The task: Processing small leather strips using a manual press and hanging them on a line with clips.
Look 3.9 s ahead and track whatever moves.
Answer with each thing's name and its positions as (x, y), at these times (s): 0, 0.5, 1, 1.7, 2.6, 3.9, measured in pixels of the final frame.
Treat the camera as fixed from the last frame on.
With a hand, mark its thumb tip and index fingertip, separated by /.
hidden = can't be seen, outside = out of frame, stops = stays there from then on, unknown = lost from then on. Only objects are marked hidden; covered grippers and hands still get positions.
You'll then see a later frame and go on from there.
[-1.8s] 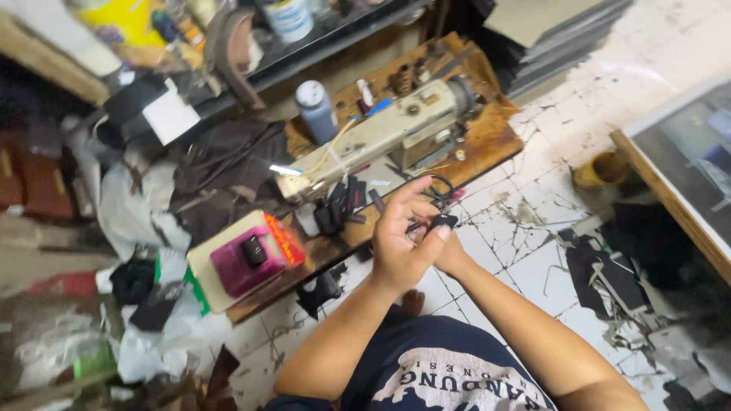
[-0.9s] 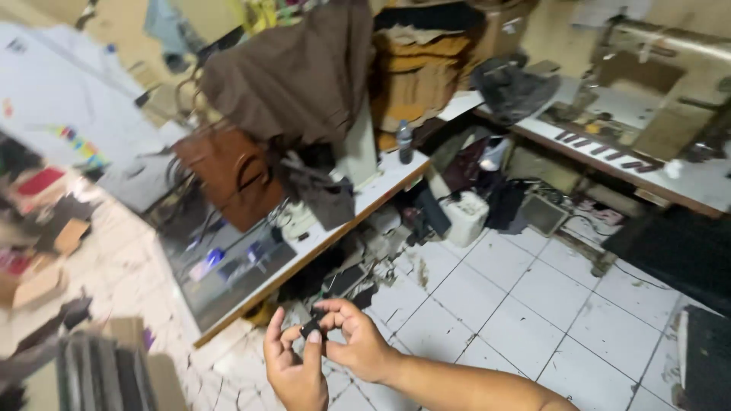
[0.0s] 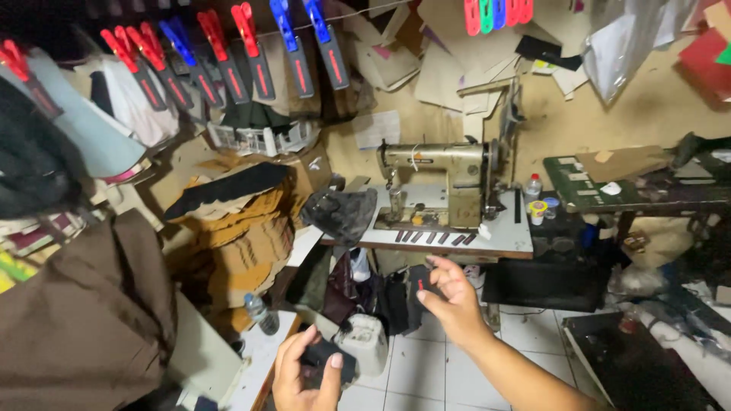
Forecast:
black leather strip with red lettering: (420, 283) (496, 220) (514, 166) (471, 121) (439, 59) (437, 51)
red plastic clothes clip: (472, 16) (472, 16) (498, 6) outside (440, 2) (441, 3)
left hand: (337, 356)/(315, 330) (418, 174)/(422, 133) (503, 16)/outside outside outside outside/(435, 10)
right hand: (419, 294)/(427, 260) (493, 230)/(514, 201) (513, 176)/(531, 144) (470, 128)/(485, 93) (439, 72)/(456, 25) (437, 66)/(456, 15)

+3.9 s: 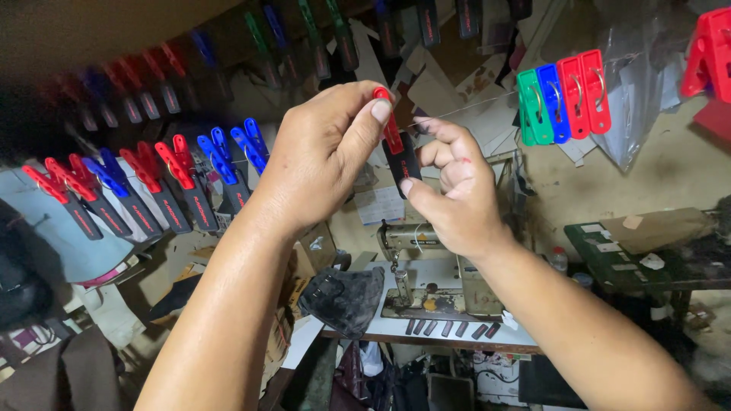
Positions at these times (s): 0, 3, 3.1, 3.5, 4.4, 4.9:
left hand: (383, 101)/(381, 130) outside outside unknown

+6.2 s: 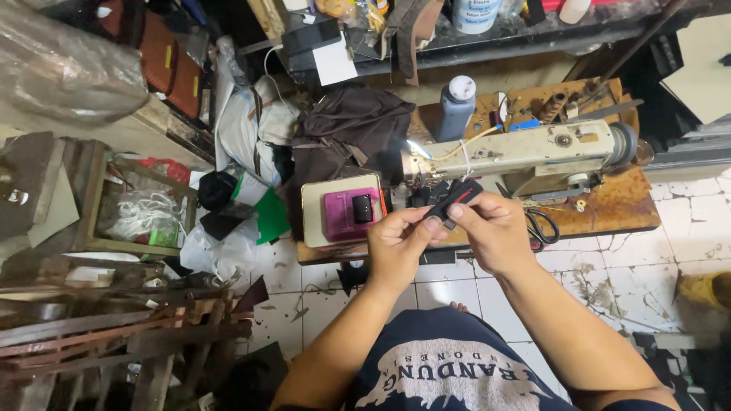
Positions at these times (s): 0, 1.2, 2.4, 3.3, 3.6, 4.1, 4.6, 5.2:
black leather strip with red lettering: (453, 201) (434, 215) (366, 202) (360, 198) (355, 197) (352, 202) (363, 203) (370, 200)
left hand: (435, 221)/(433, 211) (446, 219)/(446, 205) (365, 198)/(366, 193) (360, 198)/(361, 193) (353, 199)/(353, 195) (337, 206)/(337, 201) (348, 208)/(347, 203) (355, 208)/(354, 204)
right hand: (457, 204)/(455, 200) (436, 210)/(436, 205) (365, 204)/(368, 198) (371, 205)/(372, 199) (369, 205)/(371, 199) (366, 208)/(367, 201) (379, 207)/(381, 199) (382, 204)/(383, 194)

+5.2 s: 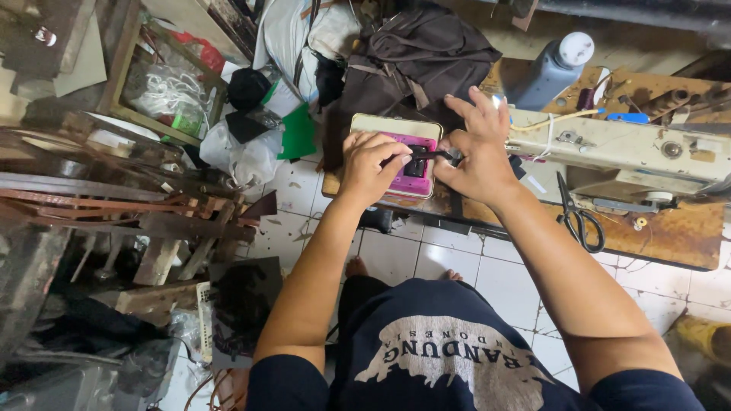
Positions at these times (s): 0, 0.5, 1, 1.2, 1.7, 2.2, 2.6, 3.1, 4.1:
black leather strip with red lettering: (432, 155) (426, 153) (426, 153) (430, 152) (423, 148) (412, 152) (422, 156) (433, 156) (437, 151)
left hand: (408, 157)/(408, 153) (408, 157)/(407, 152) (391, 154)/(393, 139) (398, 159)/(398, 139) (426, 157)/(425, 145) (401, 156)/(400, 147) (408, 160)/(406, 153) (421, 163)/(418, 156) (432, 163)/(429, 152)
right hand: (440, 162)/(446, 152) (421, 167)/(427, 148) (421, 162)/(423, 153) (425, 165)/(429, 154) (427, 165)/(435, 152) (423, 163)/(427, 154) (436, 167)/(441, 158) (448, 163)/(452, 152) (445, 156)/(451, 145)

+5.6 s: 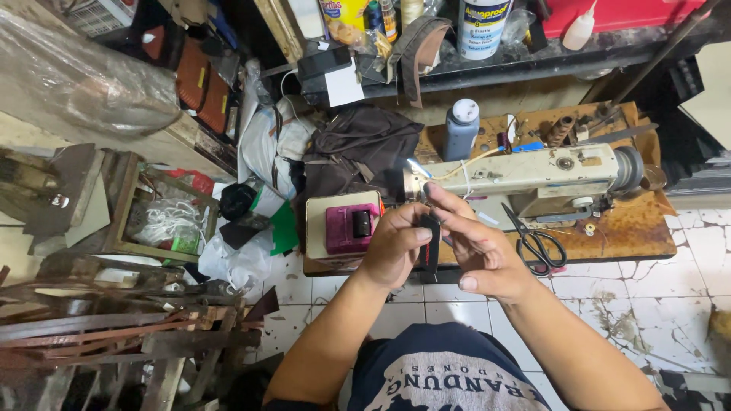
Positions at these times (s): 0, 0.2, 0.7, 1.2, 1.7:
black leather strip with red lettering: (431, 242) (425, 241) (373, 220) (338, 228) (339, 230)
left hand: (433, 237)/(445, 221) (426, 235)/(437, 221) (370, 211)/(370, 207) (333, 218)/(330, 218) (335, 221)/(332, 219)
right hand: (463, 292)/(436, 214) (463, 291)/(432, 215) (436, 251)/(424, 202) (385, 273)/(395, 224) (384, 280)/(391, 230)

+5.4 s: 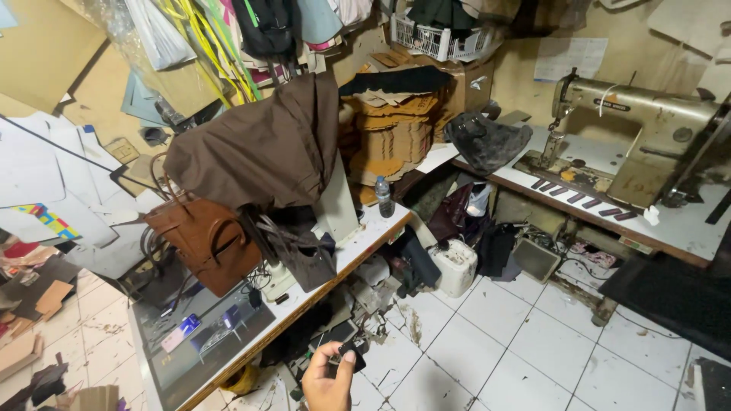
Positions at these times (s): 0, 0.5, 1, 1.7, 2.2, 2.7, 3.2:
black leather strip with red lettering: (347, 358) (375, 294) (393, 234) (418, 203) (441, 203) (620, 173) outside
left hand: (350, 352)/(344, 349) (373, 291)/(370, 289) (395, 232)/(393, 230) (416, 195)/(417, 192) (440, 204)/(440, 194) (506, 153)/(492, 162) outside

